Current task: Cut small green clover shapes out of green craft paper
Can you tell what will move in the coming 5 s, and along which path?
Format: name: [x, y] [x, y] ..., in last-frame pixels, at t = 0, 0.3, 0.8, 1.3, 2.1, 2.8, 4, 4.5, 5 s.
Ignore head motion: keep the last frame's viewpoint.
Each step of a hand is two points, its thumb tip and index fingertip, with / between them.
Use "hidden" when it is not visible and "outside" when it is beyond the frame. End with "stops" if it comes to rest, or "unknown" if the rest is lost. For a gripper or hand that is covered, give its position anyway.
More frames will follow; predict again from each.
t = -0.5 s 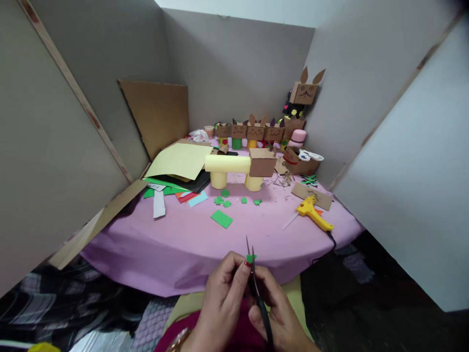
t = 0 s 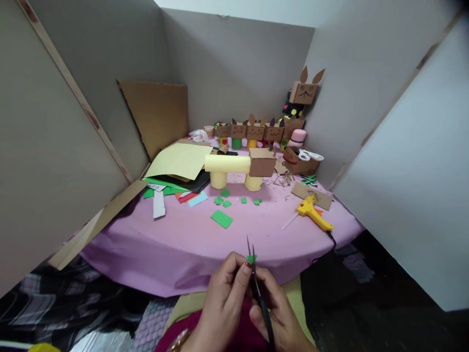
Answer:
right hand: [254, 313]/[245, 278] [256, 314]/[246, 280] [255, 316]/[245, 280] [254, 318]/[245, 287] [256, 318]/[245, 292] [256, 315]/[249, 296] [255, 312]/[246, 290] stops

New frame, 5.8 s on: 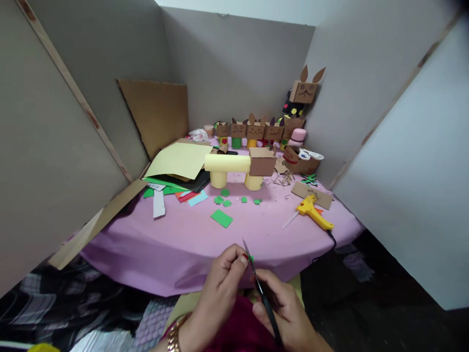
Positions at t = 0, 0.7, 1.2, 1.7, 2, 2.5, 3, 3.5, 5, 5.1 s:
black-handled scissors: [260, 286] [262, 268] [262, 253] [263, 246] [259, 226] stops
small green paper clover: [249, 258] [248, 238] [248, 230] [247, 226] [247, 229] [253, 239] [258, 247] hidden [259, 257] [259, 257]
left hand: [248, 256]/[246, 272] [249, 238]/[245, 247] [249, 230]/[244, 237] [249, 226]/[244, 234] [249, 227]/[248, 237] [250, 244]/[256, 247] [256, 256]/[262, 256] [254, 258]/[264, 257] [261, 256]/[258, 264] [260, 256]/[258, 266]
right hand: [252, 308]/[247, 284] [252, 273]/[252, 264] [254, 259]/[255, 259] [257, 251]/[257, 250] [267, 239]/[261, 223] [261, 238]/[257, 242] [259, 243]/[258, 254] [260, 248]/[259, 261] [261, 256]/[259, 269] [261, 256]/[259, 269]

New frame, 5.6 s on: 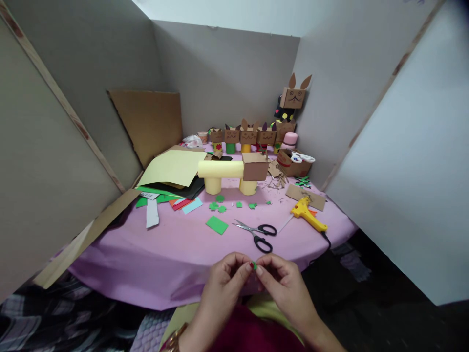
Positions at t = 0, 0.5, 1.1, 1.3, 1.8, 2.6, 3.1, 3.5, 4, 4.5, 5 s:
small green paper clover: [254, 265] [254, 262] [253, 264] [250, 264] [252, 268] [251, 271] [250, 267] [251, 263] [248, 261] [204, 212] [201, 213]
left hand: [254, 264]/[253, 269] [253, 261]/[256, 268] [260, 265]/[252, 259] [259, 267]/[252, 255] [256, 266]/[254, 273] [254, 262]/[249, 275] [250, 259]/[247, 278] [251, 259]/[249, 274] [247, 256]/[242, 270] [201, 210]/[202, 218] [194, 211]/[195, 210]
right hand: [254, 266]/[254, 275] [257, 266]/[254, 273] [258, 271]/[250, 274] [258, 269]/[252, 273] [256, 266]/[254, 274] [251, 266]/[255, 277] [253, 261]/[255, 272] [252, 261]/[254, 268] [249, 256]/[252, 266] stops

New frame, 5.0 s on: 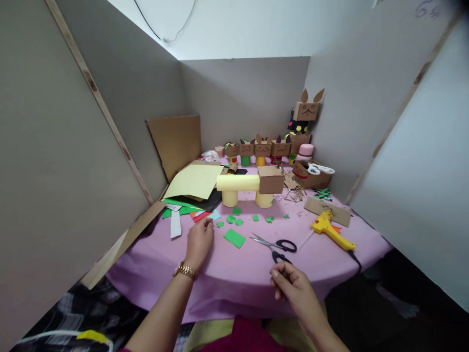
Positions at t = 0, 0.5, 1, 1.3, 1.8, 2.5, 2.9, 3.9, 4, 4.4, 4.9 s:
green paper rectangle: [234, 238] [234, 238] [239, 240] [239, 246] [271, 277] [275, 284] [276, 285] [276, 287] [277, 288] stops
left hand: [214, 222]/[215, 221] [223, 233]/[227, 230] [236, 246]/[238, 236] [240, 256]/[244, 252] [260, 301]/[269, 293] [257, 279]/[263, 267] [265, 297]/[274, 298] [276, 292]/[266, 298] [276, 293]/[266, 295] [278, 292]/[276, 294] [276, 293]/[280, 294]
right hand: [270, 268]/[272, 279] [270, 269]/[273, 279] [270, 269]/[273, 281] [270, 270]/[272, 280] [271, 268]/[266, 283] [272, 276]/[272, 284] [274, 281]/[274, 294] [280, 292]/[275, 305] [278, 290]/[275, 307] [280, 291]/[276, 310] [280, 291]/[281, 314]

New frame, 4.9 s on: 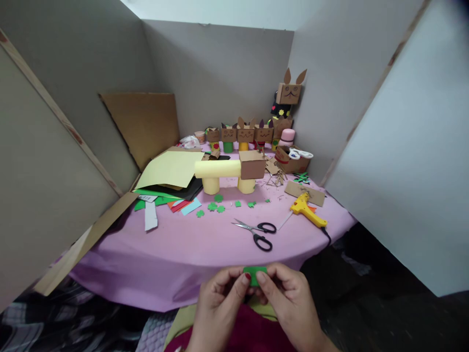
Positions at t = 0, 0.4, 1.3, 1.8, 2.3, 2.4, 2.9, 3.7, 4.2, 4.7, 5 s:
green paper rectangle: [254, 275] [255, 276] [256, 279] [255, 283] [258, 270] [255, 272] [250, 279] [248, 279] [252, 279] [243, 280] [242, 284]
left hand: [253, 276]/[257, 277] [248, 274]/[251, 268] [252, 276]/[251, 269] [252, 278]/[251, 278] [248, 270]/[249, 278] [249, 272]/[250, 280] [249, 271]/[246, 283] [248, 266]/[244, 282] [244, 290]/[260, 292] [246, 275]/[248, 275] [242, 271]/[242, 286]
right hand: [257, 274]/[258, 295] [252, 280]/[254, 289] [255, 289]/[255, 271] [256, 277]/[254, 276] [250, 273]/[252, 281] [250, 273]/[253, 287] [252, 269]/[258, 292] [250, 270]/[255, 289] [254, 270]/[259, 287] [249, 277]/[251, 292] [248, 283]/[245, 295]

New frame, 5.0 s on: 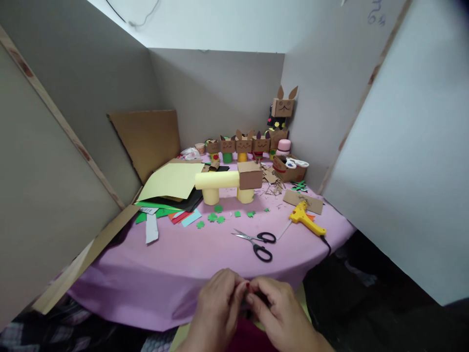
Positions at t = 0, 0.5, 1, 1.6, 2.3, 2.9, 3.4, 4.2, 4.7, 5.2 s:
green paper rectangle: [242, 296] [240, 302] [248, 287] [253, 295] stops
left hand: [241, 283]/[242, 299] [249, 282]/[247, 298] [249, 279]/[243, 301] [246, 304]/[259, 307] [259, 295]/[247, 305] [257, 295]/[245, 306] [251, 303]/[249, 316] [253, 301]/[246, 315] [254, 296]/[247, 304] [257, 295]/[249, 303]
right hand: [248, 295]/[245, 308] [246, 291]/[250, 307] [251, 282]/[254, 294] [253, 286]/[261, 303] [257, 294]/[255, 317] [256, 300]/[258, 320] [262, 290]/[256, 313] [255, 301]/[257, 325] [254, 301]/[248, 308] [255, 294]/[250, 308]

